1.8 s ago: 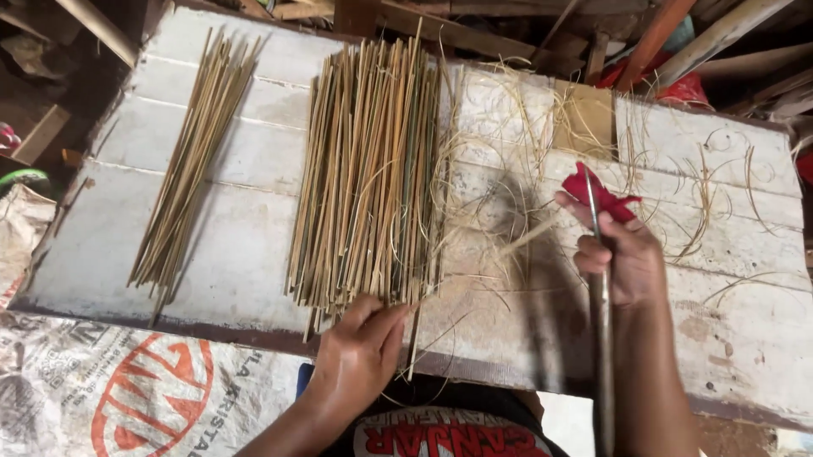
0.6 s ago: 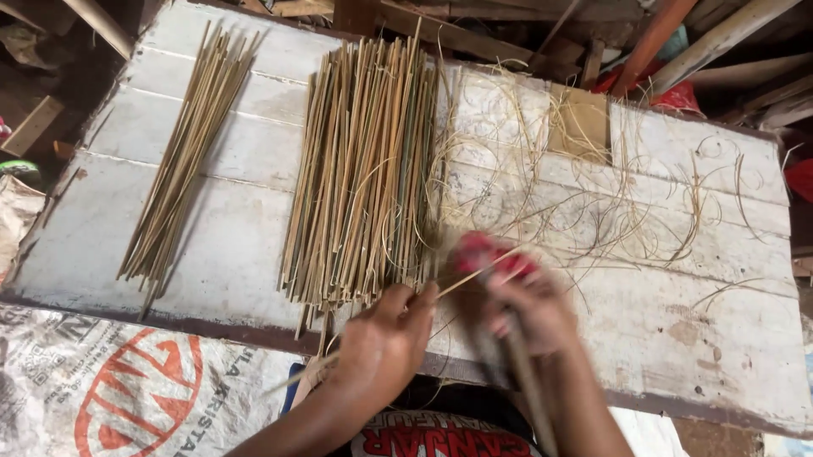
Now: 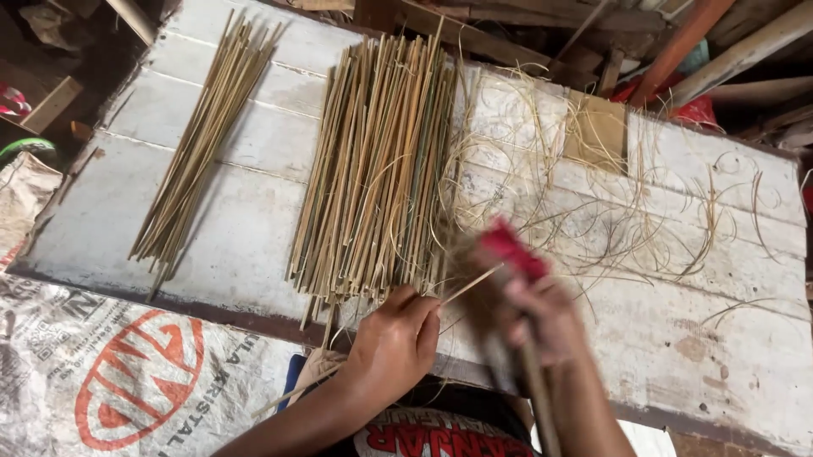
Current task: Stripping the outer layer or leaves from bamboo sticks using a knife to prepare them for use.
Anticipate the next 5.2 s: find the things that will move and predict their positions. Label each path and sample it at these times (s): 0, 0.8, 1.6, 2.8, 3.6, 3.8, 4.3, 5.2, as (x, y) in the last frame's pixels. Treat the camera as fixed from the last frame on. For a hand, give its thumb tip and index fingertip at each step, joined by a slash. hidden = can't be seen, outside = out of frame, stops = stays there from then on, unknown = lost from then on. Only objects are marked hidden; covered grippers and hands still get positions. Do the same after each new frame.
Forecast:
long-handled knife: (532, 362) (525, 372) (588, 358) (533, 384) (586, 340) (529, 376) (546, 372) (511, 376)
thin bamboo stick: (384, 338) (400, 353) (432, 181) (439, 317) (454, 314) (445, 320) (450, 321) (450, 308)
left hand: (434, 310)/(438, 306) (443, 324)/(446, 326) (445, 225)/(454, 215) (432, 327)/(440, 330) (433, 329)/(439, 327) (431, 329)/(441, 327) (432, 342)/(443, 338) (428, 320)/(434, 316)
right hand: (510, 287)/(506, 229) (500, 301)/(474, 265) (606, 295)/(580, 263) (495, 303)/(489, 249) (565, 261)/(554, 247) (489, 299)/(458, 271) (510, 290)/(496, 269) (478, 310)/(445, 284)

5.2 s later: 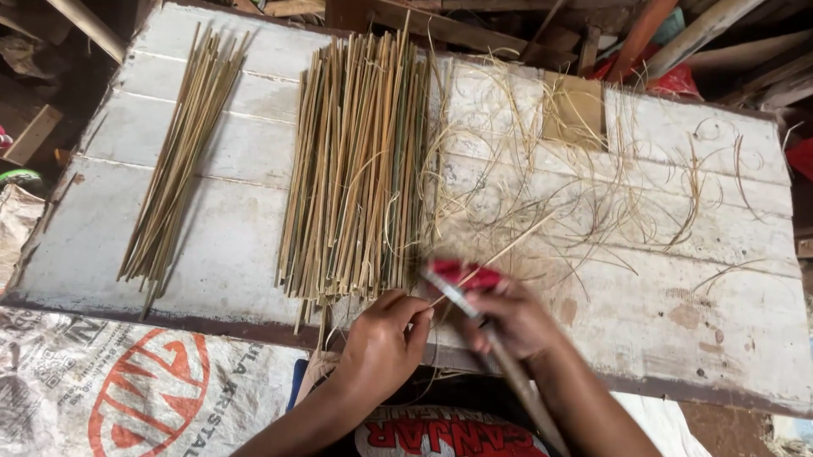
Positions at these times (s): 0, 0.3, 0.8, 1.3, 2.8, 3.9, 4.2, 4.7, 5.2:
long-handled knife: (506, 362) (575, 317) (551, 338) (510, 362) (491, 361) (537, 344) (490, 359) (544, 331) (484, 357)
thin bamboo stick: (442, 300) (451, 297) (442, 296) (444, 295) (412, 310) (425, 301) (376, 336) (363, 337) (358, 336)
left hand: (421, 314)/(427, 309) (418, 316)/(424, 316) (418, 311)/(423, 311) (427, 304)/(432, 302) (422, 297)/(432, 293) (398, 298)/(402, 312) (422, 305)/(433, 298) (418, 305)/(420, 302) (421, 293)/(432, 279)
right hand: (468, 300)/(435, 277) (560, 239)/(552, 233) (524, 264)/(505, 231) (471, 300)/(468, 269) (452, 303)/(432, 282) (510, 271)/(498, 263) (453, 307)/(433, 292) (525, 257)/(507, 221) (448, 309)/(427, 286)

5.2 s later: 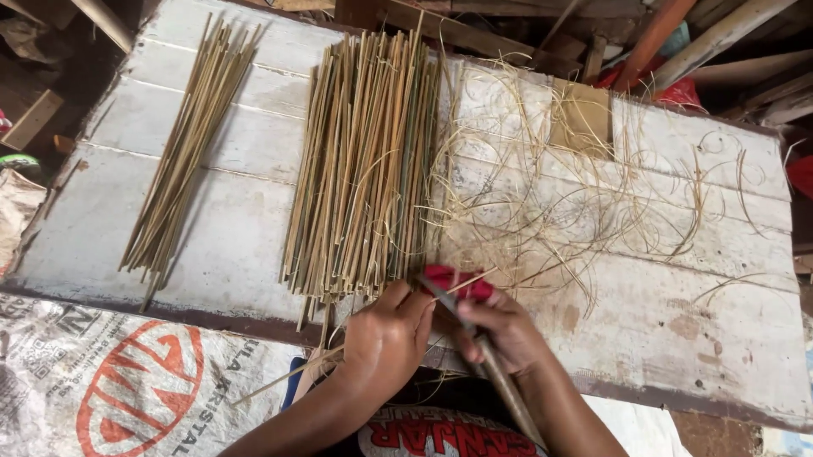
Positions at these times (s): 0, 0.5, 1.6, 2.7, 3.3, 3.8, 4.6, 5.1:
long-handled knife: (490, 362) (568, 361) (619, 311) (522, 271) (371, 233) (506, 245) (635, 309) (641, 185)
thin bamboo stick: (366, 335) (354, 339) (464, 284) (263, 254) (193, 128) hidden hidden hidden
thin bamboo stick: hidden hidden hidden hidden hidden (420, 162) (456, 154) (530, 88)
clump of curly bamboo shavings: (514, 185) (514, 185) (514, 185) (514, 185) (514, 185) (514, 185) (514, 185) (562, 116)
left hand: (430, 295)/(442, 282) (377, 272)/(378, 269) (401, 324)/(411, 321) (249, 284)/(260, 287) (176, 226)/(166, 225) (437, 237)/(403, 127) (474, 234)/(461, 246) (482, 164)/(495, 150)
right hand: (456, 312)/(435, 288) (638, 261)/(539, 215) (626, 229)/(614, 181) (487, 186)/(483, 202) (278, 124)/(284, 123) (475, 149)/(448, 129) (592, 263)/(570, 223) (617, 128)/(647, 128)

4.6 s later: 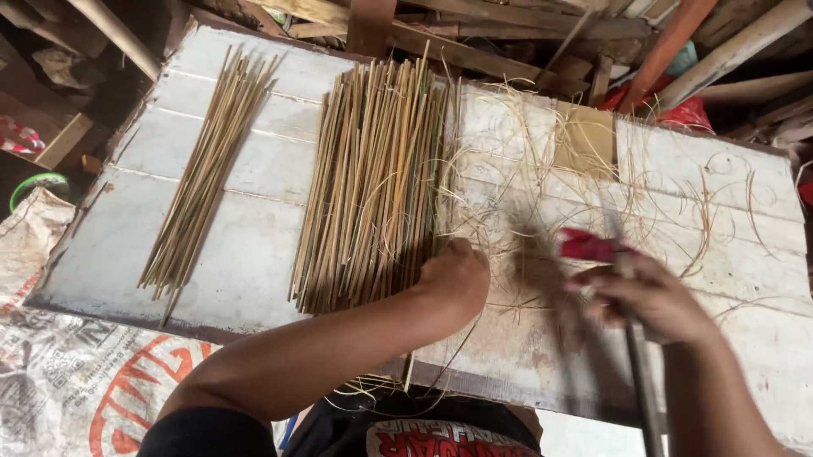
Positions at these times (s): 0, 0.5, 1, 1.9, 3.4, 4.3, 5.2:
long-handled knife: (634, 330) (636, 208) (640, 231) (700, 248) (693, 332) (591, 348) (584, 357)
thin bamboo stick: (455, 178) (524, 116) (603, 182) (644, 157) (652, 215) (545, 239) (549, 268)
clump of curly bamboo shavings: (521, 197) (557, 140) (584, 141) (592, 142) hidden hidden hidden
left hand: (473, 255)/(462, 267) (480, 187)/(492, 174) (540, 281)/(555, 278) (639, 308)/(654, 276) (616, 199)/(589, 228) (478, 302)/(486, 292) (447, 322)/(456, 312)
right hand: (590, 284)/(567, 244) (610, 152)/(639, 152) (608, 183)/(608, 175) (645, 203)/(682, 226) (663, 286)/(663, 273) (591, 293)/(590, 254) (552, 283)/(528, 257)

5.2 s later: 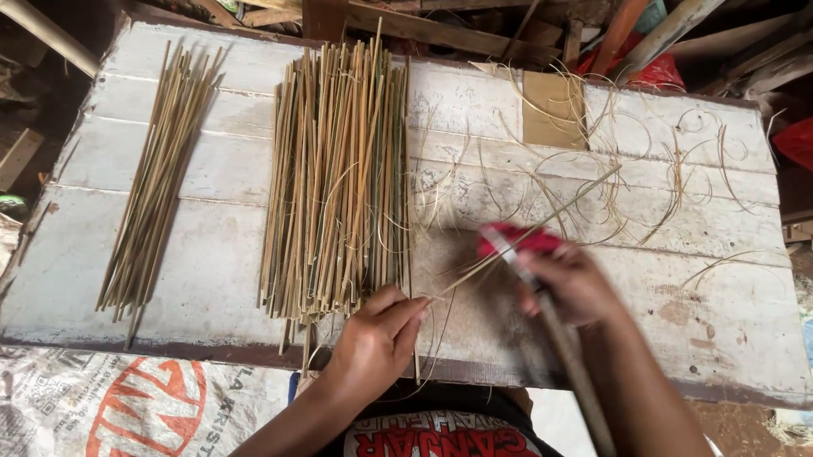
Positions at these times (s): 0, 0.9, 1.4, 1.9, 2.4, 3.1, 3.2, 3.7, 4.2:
long-handled knife: (556, 333) (661, 285) (589, 322) (511, 348) (505, 359) (500, 356) (519, 348) (577, 317) (663, 276)
thin bamboo stick: (514, 246) (486, 268) (510, 247) (492, 239) (493, 237) (493, 241) (494, 242) (487, 238) (474, 269)
left hand: (417, 311)/(425, 300) (407, 317)/(416, 314) (414, 312)/(417, 314) (404, 303)/(417, 311) (407, 312)/(429, 298) (415, 316)/(438, 308) (409, 322)/(431, 303) (409, 327)/(429, 322) (396, 348)/(413, 345)
right hand: (520, 261)/(496, 236) (657, 172)/(654, 146) (559, 233)/(535, 210) (468, 284)/(447, 262) (474, 289)/(470, 241) (459, 299)/(443, 284) (482, 285)/(466, 268) (553, 239)/(545, 221) (650, 187)/(646, 192)

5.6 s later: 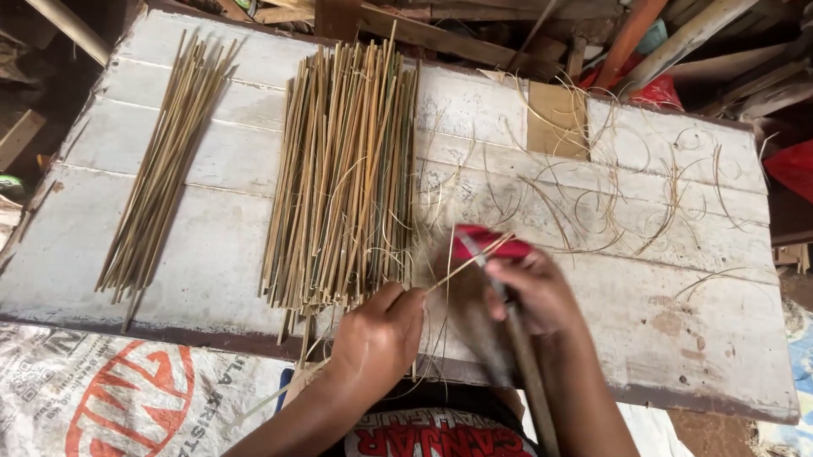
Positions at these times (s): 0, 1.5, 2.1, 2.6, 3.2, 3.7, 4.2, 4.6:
long-handled knife: (518, 336) (587, 344) (576, 328) (532, 340) (594, 306) (594, 290) (570, 312) (582, 301)
thin bamboo stick: (387, 317) (388, 146) (464, 274) (408, 304) (429, 302) (437, 303) (433, 297) (446, 306)
left hand: (417, 298)/(422, 296) (398, 168)/(423, 165) (286, 309)/(314, 282) (400, 309)/(410, 304) (398, 323)/(408, 316) (407, 336)/(418, 342) (399, 332)/(412, 323) (404, 344)/(420, 324)
right hand: (487, 270)/(479, 256) (606, 276)/(581, 247) (574, 264)/(556, 246) (500, 261)/(487, 239) (576, 232)/(567, 211) (579, 232)/(568, 215) (544, 247)/(531, 234) (564, 223)/(546, 206)

